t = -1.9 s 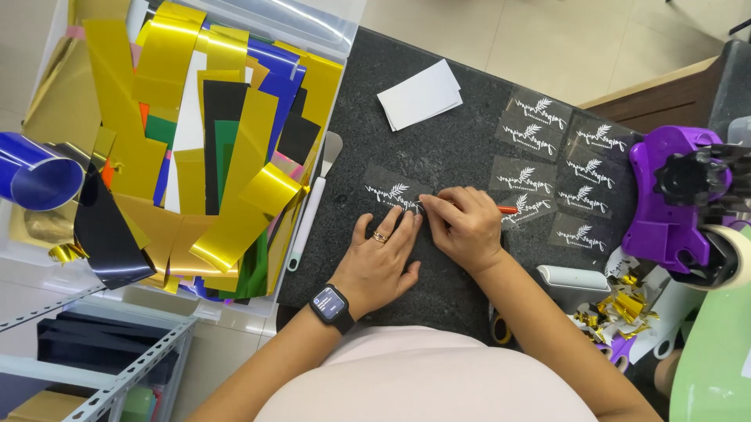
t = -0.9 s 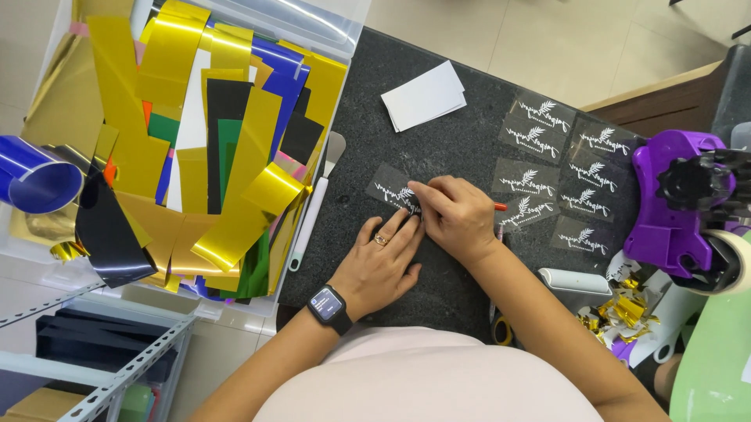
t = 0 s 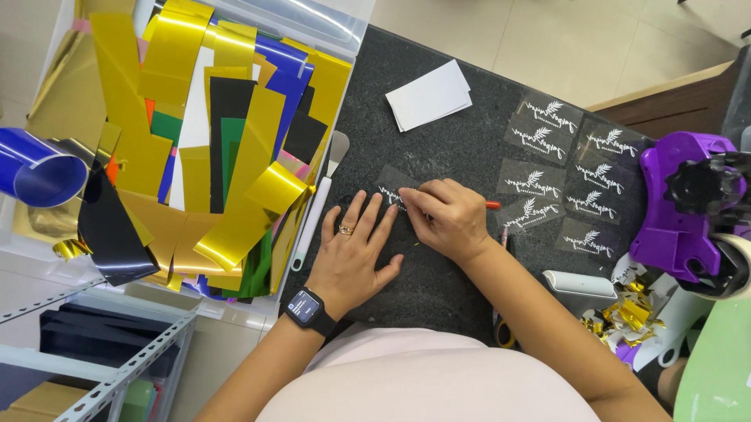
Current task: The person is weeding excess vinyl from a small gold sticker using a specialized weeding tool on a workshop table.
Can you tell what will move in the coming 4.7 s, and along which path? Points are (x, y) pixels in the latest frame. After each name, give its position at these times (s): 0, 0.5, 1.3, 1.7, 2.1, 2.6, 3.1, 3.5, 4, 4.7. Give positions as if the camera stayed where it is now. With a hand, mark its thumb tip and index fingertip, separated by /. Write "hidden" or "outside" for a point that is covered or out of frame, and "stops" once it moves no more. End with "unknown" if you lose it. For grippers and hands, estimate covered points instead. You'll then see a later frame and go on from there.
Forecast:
red-orange weeding tool: (489, 204) (487, 202) (487, 202) (486, 202) (486, 203) (486, 203) (486, 203) hidden hidden (632, 301)
right hand: (405, 193)/(403, 192) (401, 192)/(401, 190) (401, 190)/(401, 191) (401, 192)/(402, 191) (402, 191)/(403, 192) (399, 191)/(402, 191) (401, 192)/(403, 193) (477, 199)/(463, 174) (573, 314)/(577, 305) (619, 304)/(628, 292)

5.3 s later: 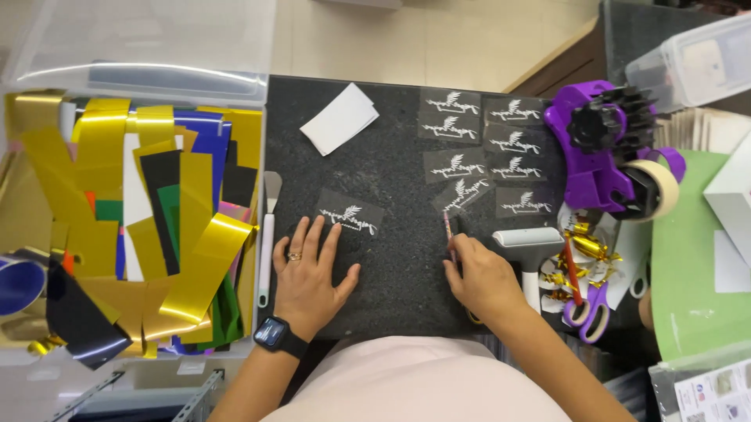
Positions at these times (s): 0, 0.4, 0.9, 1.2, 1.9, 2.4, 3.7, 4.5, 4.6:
pink patterned weeding pen: (452, 246) (427, 211) (380, 217) (375, 227) (374, 228) (375, 220) stops
right hand: (450, 264)/(452, 253) (420, 210)/(430, 207) (344, 215)/(348, 209) (338, 225)/(344, 224) (337, 222)/(343, 226) stops

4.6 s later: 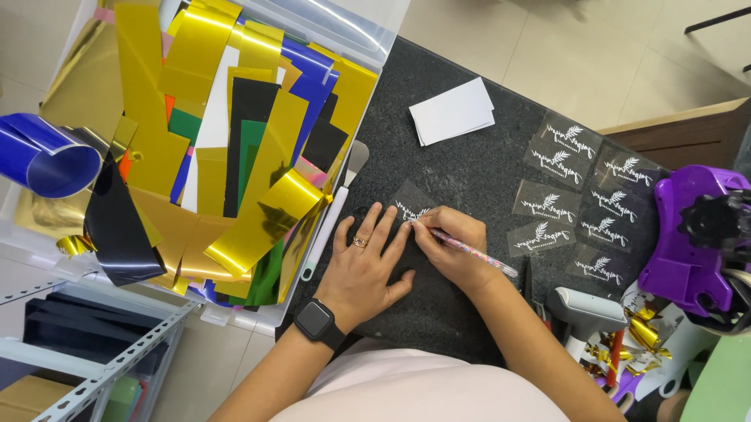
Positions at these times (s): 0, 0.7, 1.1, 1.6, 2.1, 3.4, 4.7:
pink patterned weeding pen: (465, 249) (479, 221) (462, 245) (460, 246) (459, 246) (463, 237) (467, 236)
right hand: (415, 221)/(418, 227) (425, 205)/(429, 203) (410, 214)/(417, 219) (411, 215)/(417, 220) (411, 215)/(416, 222) (417, 207)/(421, 210) (443, 197)/(435, 205)

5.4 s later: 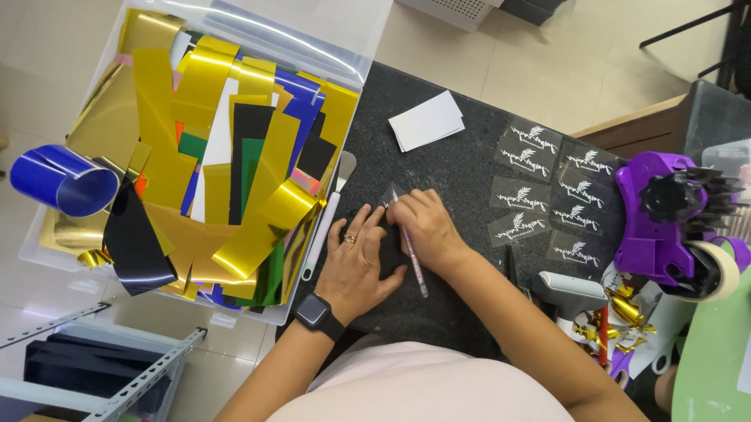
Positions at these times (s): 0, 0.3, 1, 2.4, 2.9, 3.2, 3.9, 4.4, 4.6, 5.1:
clear sticker with white leaf logo: (411, 215) (413, 216) (420, 215) (425, 221) (458, 198) (516, 126) (469, 113) stops
pink patterned weeding pen: (410, 244) (487, 320) (463, 278) (494, 304) (490, 228) (538, 154) (504, 129) (508, 253) (610, 217) (638, 258)
white vinyl rectangle: (426, 121) (426, 121) (426, 121) (426, 121) (426, 121) (437, 117) (409, 121) (418, 216) (418, 227) (417, 227)
left hand: (402, 267)/(385, 240) (405, 267)/(389, 229) (398, 238)/(398, 218) (390, 216)/(413, 187) (415, 198)/(429, 159) (453, 140)/(437, 91) (406, 128)/(410, 104) (418, 207)/(422, 205) (417, 219)/(421, 209) (393, 274)/(399, 257)
right hand: (398, 214)/(395, 223) (463, 286)/(460, 298) (443, 244)/(448, 251) (474, 271)/(477, 268) (477, 201)/(480, 200) (538, 133)/(545, 129) (502, 109)/(512, 100) (488, 227)/(497, 215) (621, 199)/(611, 180) (611, 239)/(609, 232)

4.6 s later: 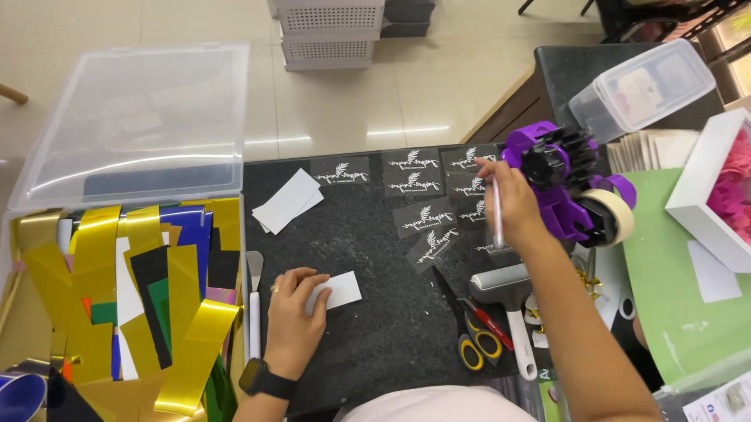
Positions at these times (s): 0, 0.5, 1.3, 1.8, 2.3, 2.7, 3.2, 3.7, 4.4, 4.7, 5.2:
pink patterned weeding pen: (496, 209) (535, 234) (489, 231) (457, 174) (430, 216) (401, 291) (416, 293) (398, 304) (395, 304) stops
white vinyl rectangle: (332, 293) (325, 297) (325, 297) (325, 297) (325, 297) (327, 292) (321, 267) stops
left hand: (325, 288)/(327, 278) (327, 346)/(325, 329) (328, 354)/(322, 337) (326, 355)/(323, 339) (310, 339)/(301, 324) (323, 305)/(297, 279) (306, 253)/(311, 231) (340, 307)/(340, 294) stops
right hand: (497, 190)/(481, 178) (508, 226)/(502, 222) (451, 203)/(443, 210) (426, 153)/(423, 162) (388, 199)/(390, 196) (365, 268)/(357, 268) (375, 262)/(359, 268) (351, 293)/(357, 299) stops

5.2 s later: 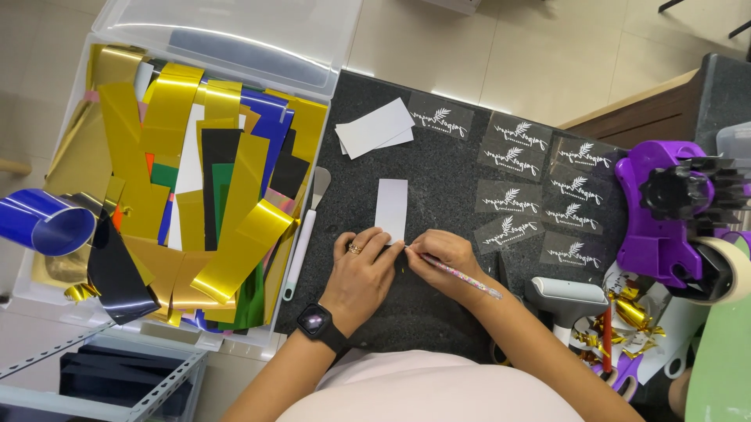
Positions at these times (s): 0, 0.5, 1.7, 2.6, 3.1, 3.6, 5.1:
pink patterned weeding pen: (455, 272) (460, 262) (459, 249) (459, 251) (458, 251) (458, 251) (436, 296)
left hand: (393, 258)/(402, 245) (389, 247)/(400, 242) (391, 252)/(398, 244) (390, 249)/(398, 241) (391, 249)/(397, 242) (393, 248)/(397, 243) (398, 241)/(391, 243)
right hand: (405, 247)/(409, 256) (408, 247)/(411, 251) (408, 244)/(411, 248) (408, 244)/(412, 249) (406, 243)/(408, 248) (406, 243)/(409, 248) (404, 263)/(401, 262)

